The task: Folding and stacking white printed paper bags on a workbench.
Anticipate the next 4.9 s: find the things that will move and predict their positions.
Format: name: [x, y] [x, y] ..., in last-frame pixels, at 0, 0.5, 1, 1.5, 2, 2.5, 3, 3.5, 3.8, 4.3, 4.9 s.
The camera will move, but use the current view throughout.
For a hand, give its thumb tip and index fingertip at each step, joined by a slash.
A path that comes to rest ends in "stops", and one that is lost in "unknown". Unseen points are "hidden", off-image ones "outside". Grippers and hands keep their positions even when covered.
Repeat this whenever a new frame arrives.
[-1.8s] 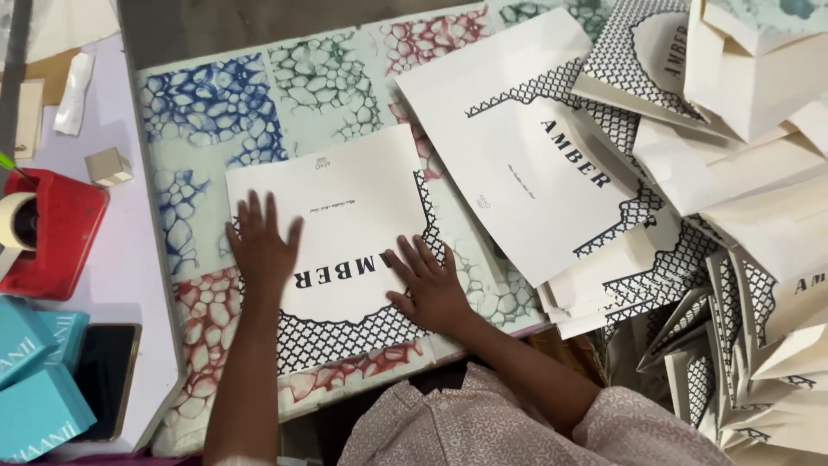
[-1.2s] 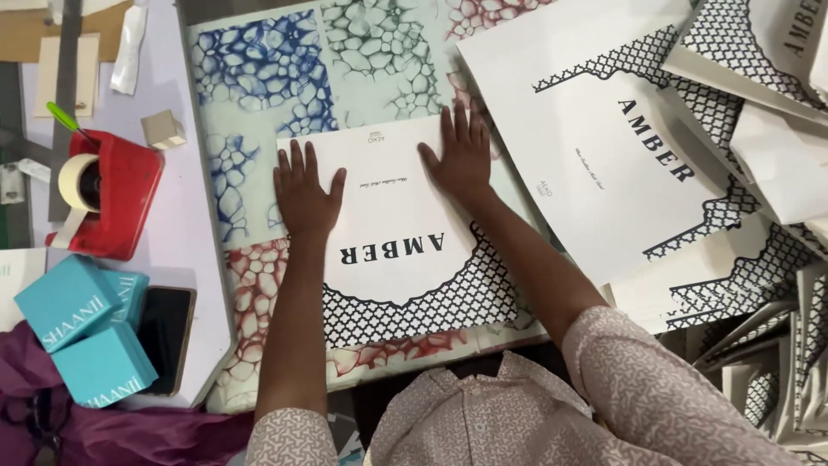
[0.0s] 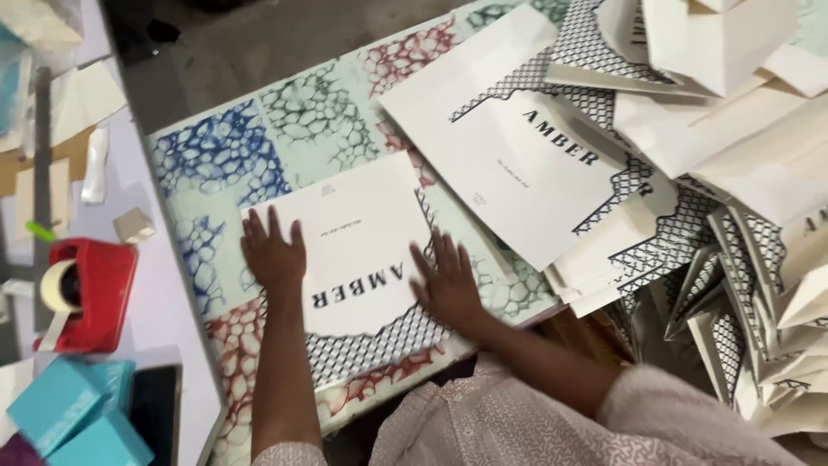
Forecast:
white AMBER printed paper bag: [349, 265] [344, 271] [355, 250] [367, 230] [331, 293] [343, 272] [354, 263] [327, 293] [332, 281] [338, 308] [356, 289]
left hand: [296, 224]/[269, 207] [314, 341]/[272, 320] [282, 351]/[244, 327] [278, 247]/[218, 217] [357, 295]/[315, 230] [375, 294]/[324, 238] [313, 258]/[305, 246] [346, 265]/[328, 240] [370, 228]/[371, 223] [471, 334]/[433, 302] [457, 349]/[457, 304]
right hand: [409, 275]/[410, 239] [420, 299]/[423, 267] [477, 264]/[477, 246] [448, 305]/[451, 299] [420, 263]/[424, 241] [410, 251]/[406, 234] [349, 300]/[333, 251] [425, 347]/[423, 327] [429, 309]/[429, 287] [454, 355]/[438, 339] [475, 325]/[469, 307]

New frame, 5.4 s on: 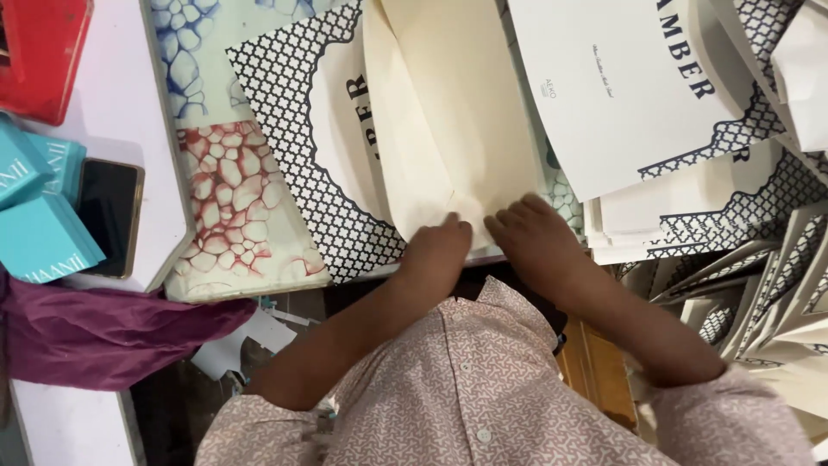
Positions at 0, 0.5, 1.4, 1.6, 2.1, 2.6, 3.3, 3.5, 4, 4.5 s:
white AMBER printed paper bag: [395, 123] [401, 120] [431, 105] [429, 100] [426, 107] [447, 103] [453, 123] [454, 131] [429, 129] [387, 124]
left hand: [453, 247]/[455, 236] [433, 252]/[428, 265] [434, 221]/[431, 224] [435, 216]/[444, 161] [434, 165]/[430, 129] [437, 220]/[437, 162] [441, 246]/[446, 202] [445, 244]/[444, 205] [423, 251]/[430, 218] [384, 221]/[371, 154]
right hand: [504, 246]/[485, 220] [488, 231]/[459, 190] [498, 212]/[501, 205] [491, 204]/[488, 130] [447, 230]/[434, 169] [470, 193]/[463, 183] [466, 237]/[464, 212] [468, 230]/[460, 221] [456, 237]/[446, 229] [427, 240]/[428, 203]

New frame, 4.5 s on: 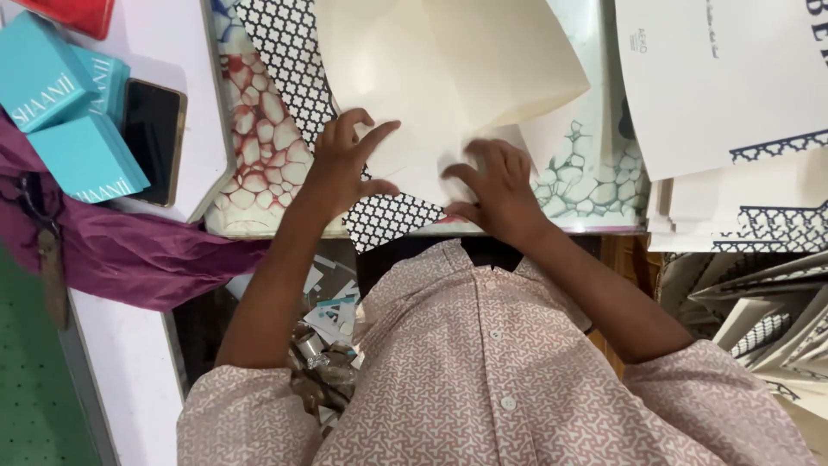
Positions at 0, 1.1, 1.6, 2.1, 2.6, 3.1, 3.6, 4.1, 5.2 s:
white AMBER printed paper bag: [414, 91] [404, 89] [399, 80] [395, 94] [413, 136] [423, 134] [422, 115] [421, 123] [431, 162]
left hand: [405, 193]/[395, 122] [501, 137]/[483, 84] [463, 105]/[459, 77] [417, 129]/[417, 103] outside outside outside outside [462, 94]/[455, 22]
right hand: [449, 215]/[451, 177] [508, 74]/[543, 26] [452, 113]/[472, 64] [415, 167]/[423, 121] [461, 136]/[460, 124] [467, 7]/[471, 15] [513, 17]/outside [509, 31]/outside [479, 64]/[478, 1]

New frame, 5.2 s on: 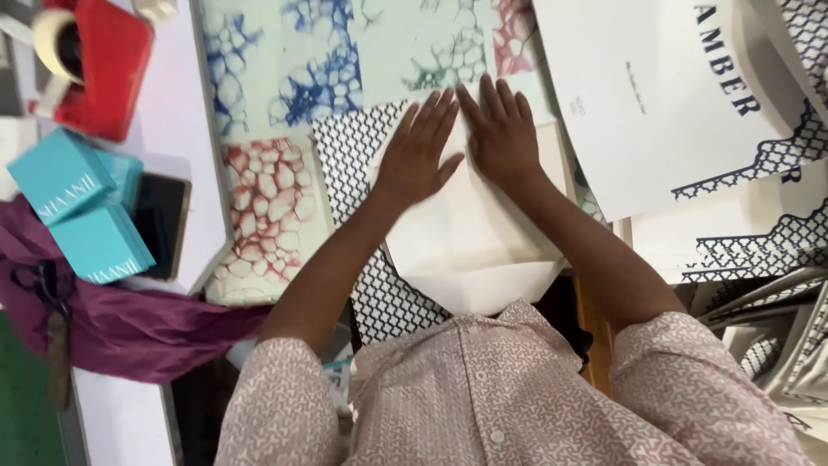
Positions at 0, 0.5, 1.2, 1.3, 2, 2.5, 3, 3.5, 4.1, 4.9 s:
white AMBER printed paper bag: [440, 214] [444, 210] [444, 210] [443, 212] [436, 213] [441, 195] [401, 202] [392, 163] [393, 160] [388, 167]
left hand: [462, 154]/[450, 100] [468, 146]/[444, 84] [462, 152]/[427, 97] [455, 148]/[440, 100] [450, 162]/[454, 121] [446, 174]/[416, 126] [341, 119]/[327, 121] [315, 109]/[297, 102] [392, 88]/[354, 34] [404, 88]/[391, 42]
right hand: [474, 129]/[467, 81] [469, 115]/[453, 78] [474, 133]/[474, 92] [462, 145]/[462, 106] [483, 130]/[479, 86] [508, 152]/[538, 109] [421, 256]/[424, 204] [453, 234]/[443, 207] [435, 168]/[435, 126] [491, 155]/[526, 132]

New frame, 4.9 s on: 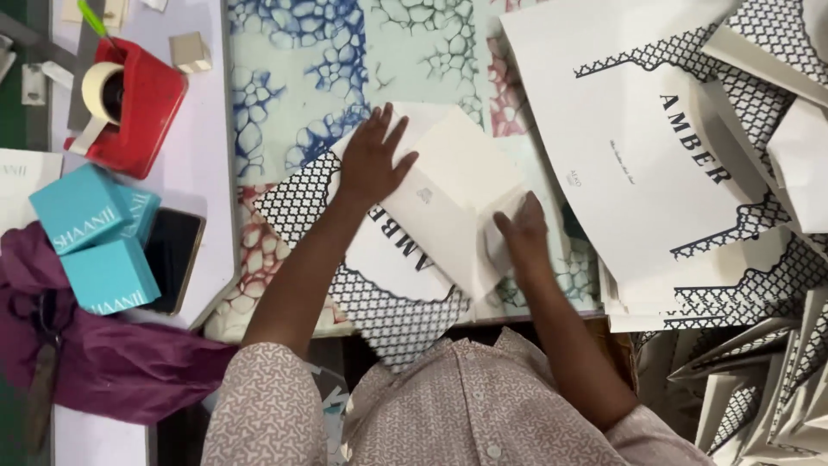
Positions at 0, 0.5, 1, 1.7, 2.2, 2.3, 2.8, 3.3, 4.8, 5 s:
white AMBER printed paper bag: [399, 227] [387, 255] [369, 261] [379, 259] [374, 250] [378, 256] [390, 262] [805, 238] hidden hidden
white AMBER printed paper bag: [653, 149] [653, 149] [653, 149] [653, 149] [653, 149] [653, 149] [653, 149] [653, 149] [433, 262] [431, 263]
left hand: [414, 157]/[403, 119] [418, 173]/[404, 131] [390, 160]/[386, 130] [418, 188]/[395, 157] [408, 183]/[381, 148] [411, 181]/[381, 148] [414, 189]/[371, 161] [465, 296]/[467, 276] [360, 167]/[333, 129] [351, 164]/[338, 144]
right hand: [495, 216]/[525, 194] [454, 238]/[472, 184] [421, 259]/[429, 213] [399, 75]/[397, 99] [421, 253]/[417, 213] [433, 283]/[427, 242] [449, 299]/[459, 252] outside [582, 306]/[565, 293] [601, 303]/[587, 285]

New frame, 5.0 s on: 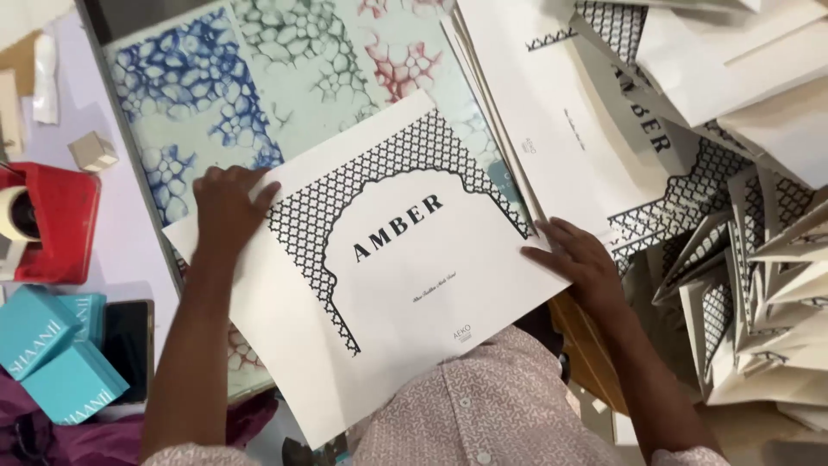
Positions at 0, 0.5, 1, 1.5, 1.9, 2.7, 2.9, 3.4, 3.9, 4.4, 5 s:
white AMBER printed paper bag: [382, 265] [344, 235] [227, 225] [126, 210] [237, 198] [326, 147] [294, 183] [309, 171] [243, 178] [411, 256] [360, 204]
left hand: [283, 192]/[266, 176] [216, 144]/[222, 159] [255, 373]/[183, 295] [338, 367]/[323, 347] [361, 314]/[337, 312] [381, 310]/[343, 295] [443, 357]/[407, 358] [436, 366]/[376, 365] [516, 441]/[504, 363] [202, 360]/[158, 377] [350, 334]/[314, 305]
right hand: [547, 259]/[530, 245] [447, 183]/[430, 145] [323, 265]/[392, 228] [310, 355]/[351, 327] [385, 301]/[438, 240] [529, 190]/[515, 196] [508, 340]/[494, 292] [536, 311]/[513, 283] [433, 280]/[412, 242] [641, 207]/[638, 197] [474, 262]/[458, 219]

